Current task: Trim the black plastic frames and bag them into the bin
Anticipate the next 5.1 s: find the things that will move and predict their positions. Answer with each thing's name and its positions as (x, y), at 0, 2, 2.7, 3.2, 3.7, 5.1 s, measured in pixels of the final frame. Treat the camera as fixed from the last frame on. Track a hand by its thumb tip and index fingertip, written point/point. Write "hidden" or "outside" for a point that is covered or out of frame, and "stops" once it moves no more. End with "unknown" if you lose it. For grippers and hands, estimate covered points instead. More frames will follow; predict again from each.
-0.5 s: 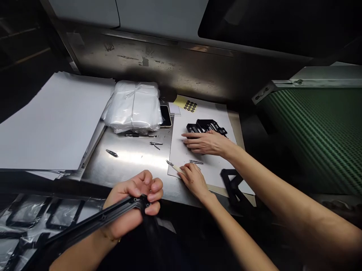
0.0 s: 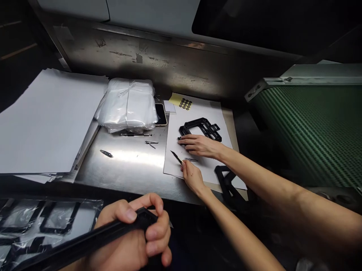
black plastic frame: (105, 241) (93, 226) (95, 229) (93, 230) (84, 231) (67, 228)
cream-handled trimming knife: (182, 163) (156, 223) (157, 226) (158, 227) (159, 230) (145, 217)
left hand: (137, 206)/(160, 206) (116, 196)/(127, 196) (117, 198)/(128, 196) (115, 197)/(124, 197) (108, 196)/(116, 198) (84, 199)/(99, 194)
right hand: (179, 165)/(178, 162) (175, 225)/(161, 208) (177, 224)/(164, 210) (180, 233)/(165, 216) (175, 228)/(152, 210) (156, 224)/(140, 202)

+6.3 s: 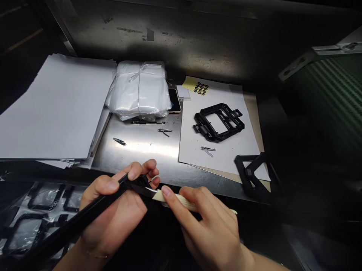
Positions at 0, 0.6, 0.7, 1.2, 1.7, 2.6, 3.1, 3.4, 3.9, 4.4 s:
black plastic frame: (99, 215) (97, 222) (96, 224) (95, 231) (95, 235) (92, 237) (88, 239) (86, 239) (83, 229) (83, 226)
cream-handled trimming knife: (176, 200) (177, 208) (177, 209) (179, 214) (179, 215) (172, 231) (176, 214) (174, 214) (171, 209) (169, 211)
left hand: (116, 179)/(126, 180) (117, 182)/(120, 184) (118, 183)/(124, 183) (117, 186)/(125, 188) (116, 189)/(117, 191) (117, 189)/(129, 191) (111, 190)/(119, 193) (112, 188)/(121, 189) (108, 185)/(112, 184) (106, 181)/(110, 185)
right hand: (179, 197)/(163, 189) (184, 211)/(166, 193) (183, 211)/(165, 195) (187, 217)/(167, 196) (187, 217)/(167, 197) (175, 225)/(160, 218) (182, 219)/(166, 198) (184, 224)/(164, 198) (175, 206)/(159, 194) (174, 212)/(158, 195)

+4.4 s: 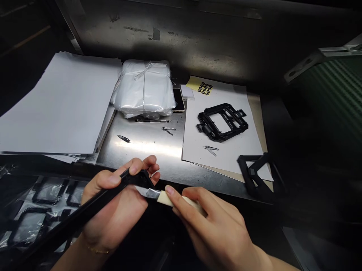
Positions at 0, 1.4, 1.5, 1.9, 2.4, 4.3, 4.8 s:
black plastic frame: (101, 211) (100, 203) (100, 202) (99, 204) (100, 209) (129, 178) (86, 197)
cream-handled trimming knife: (178, 202) (177, 195) (177, 194) (174, 192) (184, 153) stops
left hand: (120, 171)/(123, 175) (118, 166)/(122, 166) (118, 165)/(122, 167) (122, 164)/(128, 165) (116, 168)/(123, 169) (101, 176)/(111, 177) unknown
right hand: (183, 203)/(167, 187) (177, 192)/(161, 182) (176, 191)/(161, 182) (178, 188)/(163, 179) (177, 151)/(173, 148) (142, 183)/(132, 182) (126, 104)/(126, 100)

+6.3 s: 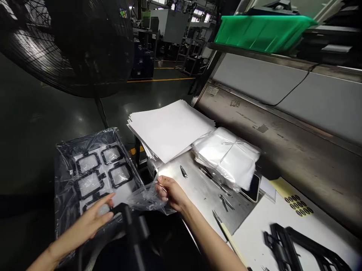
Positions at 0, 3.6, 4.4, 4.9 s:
black plastic frame: (127, 233) (123, 192) (123, 191) (121, 190)
clear plastic bag: (144, 199) (123, 192) (123, 191) (121, 190)
left hand: (114, 210)/(115, 192) (122, 180)/(122, 181) (126, 203)/(127, 193) (106, 187)/(105, 183)
right hand: (154, 175)/(153, 184) (154, 195)/(152, 198) (146, 179)/(144, 183) (151, 154)/(151, 143)

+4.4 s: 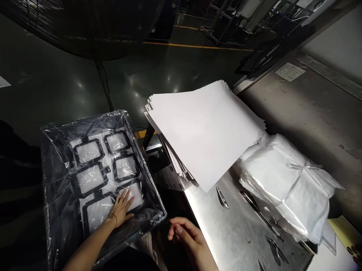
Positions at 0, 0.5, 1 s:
large white paper sheet: (206, 132) (201, 134) (103, 194)
left hand: (132, 210)/(134, 198) (109, 198)/(108, 191) (69, 205)/(70, 200)
right hand: (177, 225)/(171, 226) (181, 173)/(181, 155) (136, 240)/(132, 236)

